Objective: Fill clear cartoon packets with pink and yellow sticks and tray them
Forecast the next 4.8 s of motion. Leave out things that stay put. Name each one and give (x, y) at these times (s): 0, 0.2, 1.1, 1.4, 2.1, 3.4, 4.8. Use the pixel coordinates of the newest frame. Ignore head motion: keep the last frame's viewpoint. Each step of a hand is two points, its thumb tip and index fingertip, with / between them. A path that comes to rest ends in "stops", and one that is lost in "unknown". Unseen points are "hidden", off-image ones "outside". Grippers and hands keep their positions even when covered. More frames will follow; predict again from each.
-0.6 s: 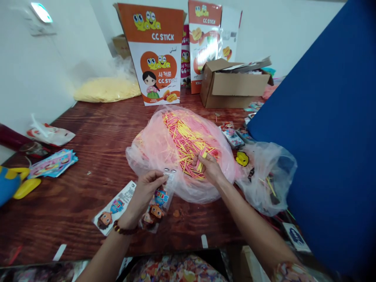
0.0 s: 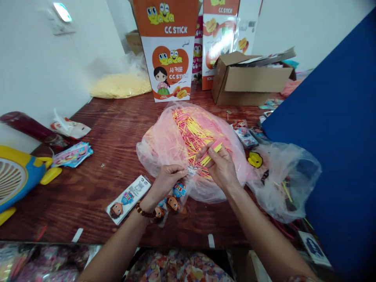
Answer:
clear cartoon packet: (179, 190) (181, 190) (192, 176) (191, 173) (182, 165) (178, 175) (181, 178)
bunch of pink and yellow sticks: (210, 154) (208, 152) (199, 162) (195, 163) (186, 155) (181, 164) (185, 169)
left hand: (191, 171)/(188, 177) (192, 172)/(190, 178) (198, 161)/(198, 161) (191, 158)/(196, 159) (177, 149)/(181, 154) (182, 170)/(180, 171) (183, 174)/(183, 176)
right hand: (208, 148)/(208, 146) (207, 146)/(207, 144) (201, 149)/(195, 147) (195, 144)/(187, 148) (215, 129)/(208, 134) (180, 165)/(188, 169) (188, 153)/(188, 156)

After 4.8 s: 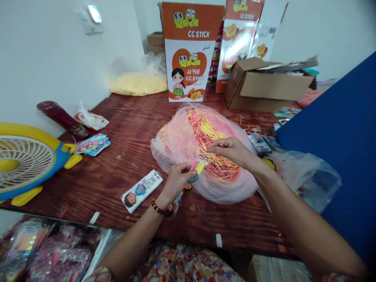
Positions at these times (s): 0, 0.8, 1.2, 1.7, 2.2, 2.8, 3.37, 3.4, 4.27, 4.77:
clear cartoon packet: (194, 175) (198, 177) (194, 176) (180, 181) (176, 192) (177, 195) stops
clear cartoon packet: (141, 190) (141, 190) (141, 190) (141, 190) (141, 190) (141, 190) (141, 190) (141, 190) (148, 185) (148, 186)
bunch of pink and yellow sticks: (198, 168) (201, 170) (197, 168) (181, 171) (176, 184) stops
left hand: (198, 172)/(197, 174) (200, 172)/(199, 178) (199, 173)/(198, 173) (185, 177)/(182, 172) (176, 187)/(176, 181) (150, 177)/(146, 171) (152, 178)/(149, 173) (152, 178)/(149, 173) (151, 172)/(149, 174) (146, 170)/(145, 172)
right hand: (207, 152)/(206, 155) (205, 161)/(204, 164) (212, 147)/(213, 149) (222, 147)/(225, 150) (219, 155)/(219, 157) (220, 146)/(220, 146) (220, 146)/(218, 146) (220, 147)/(218, 146) (217, 156)/(220, 160) (221, 161)/(222, 163)

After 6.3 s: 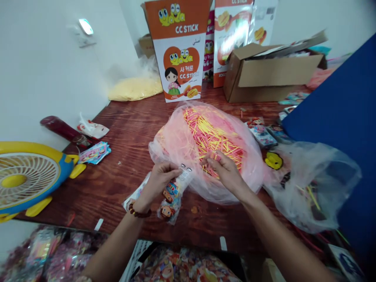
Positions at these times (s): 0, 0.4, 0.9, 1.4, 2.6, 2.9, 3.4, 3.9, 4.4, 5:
clear cartoon packet: (173, 186) (188, 185) (191, 179) (194, 179) (171, 197) (175, 197) (175, 196) (169, 196) stops
clear cartoon packet: (135, 196) (135, 196) (135, 196) (135, 196) (135, 196) (135, 196) (135, 196) (135, 196) (150, 183) (141, 191)
bunch of pink and yellow sticks: (211, 157) (203, 160) (214, 154) (202, 166) (176, 188) (177, 189) (178, 187) stops
left hand: (184, 170)/(180, 175) (194, 172)/(191, 180) (198, 170)/(198, 179) (200, 166)/(200, 166) (175, 180)/(177, 183) (173, 181)/(174, 173) (170, 183)/(172, 176) (151, 179)/(147, 175) (150, 177)/(148, 173) (147, 176)/(146, 178)
right hand: (210, 159)/(207, 160) (202, 162)/(202, 165) (213, 149)/(210, 151) (203, 159)/(198, 144) (220, 159)/(218, 162) (231, 156)/(228, 159) (219, 144)/(219, 147) (215, 143)/(214, 143) (220, 146)/(217, 145) (218, 146)/(217, 147)

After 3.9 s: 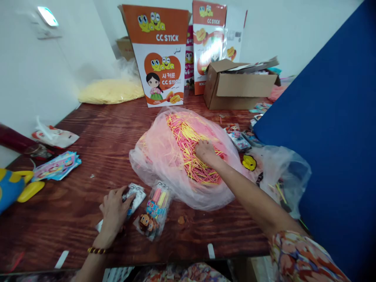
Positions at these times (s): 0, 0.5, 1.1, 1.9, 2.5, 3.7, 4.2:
clear cartoon packet: (130, 201) (129, 202) (122, 213) (122, 213) (119, 219) (176, 210) (176, 206)
bunch of pink and yellow sticks: hidden hidden hidden hidden (204, 145) (189, 172) (190, 172)
left hand: (132, 192)/(126, 188) (130, 190)/(127, 186) (126, 189)/(125, 192) (120, 189)/(118, 187) (120, 193)/(117, 190) (184, 184)/(180, 191) (182, 183)/(179, 191)
right hand: (198, 149)/(197, 149) (202, 151)/(200, 151) (201, 151)/(200, 153) (204, 151)/(200, 151) (204, 149)/(201, 150) (189, 181)/(188, 181) (190, 176)/(195, 179)

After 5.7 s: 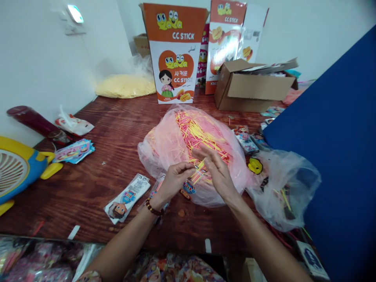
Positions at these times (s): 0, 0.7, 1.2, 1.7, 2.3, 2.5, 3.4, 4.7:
clear cartoon packet: (190, 185) (193, 181) (168, 192) (158, 200) stops
clear cartoon packet: (128, 198) (128, 198) (128, 198) (128, 198) (128, 198) (128, 198) (126, 196) (153, 193)
bunch of pink and yellow sticks: (199, 171) (195, 170) (173, 180) (163, 189) stops
left hand: (197, 170)/(198, 169) (190, 166)/(192, 160) (174, 188)/(173, 189) (151, 200)/(152, 190) (138, 186)/(137, 179) (135, 187)/(132, 182) (132, 183)/(130, 185) (135, 178)/(129, 176)
right hand: (202, 160)/(196, 150) (201, 167)/(202, 171) (180, 177)/(182, 180) (171, 186)/(171, 190) (212, 152)/(211, 153) (206, 148)/(206, 146) (208, 147)/(210, 151) (205, 172)/(202, 174)

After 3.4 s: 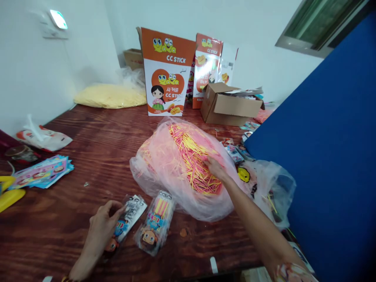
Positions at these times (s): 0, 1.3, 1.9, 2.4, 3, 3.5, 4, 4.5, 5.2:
clear cartoon packet: (123, 224) (173, 218) (225, 223) (214, 215) (210, 210) (218, 210) (214, 207) (209, 201) (211, 195)
bunch of pink and yellow sticks: hidden hidden (205, 184) (215, 181) (220, 176) (216, 178) (210, 189) (203, 186) (201, 184)
left hand: (125, 206)/(122, 208) (137, 201)/(129, 199) (186, 200)/(178, 199) (199, 192)/(194, 197) (200, 191)/(197, 198) (207, 189)/(204, 197) (208, 187)/(206, 190) (201, 181)/(201, 180) (200, 180)/(203, 179)
right hand: (203, 160)/(205, 163) (204, 186)/(200, 187) (204, 183)/(202, 184) (213, 177)/(208, 175) (216, 173)/(215, 175) (216, 173)/(209, 170) (211, 173)/(205, 174) (235, 161)/(232, 163) (211, 182)/(209, 186)

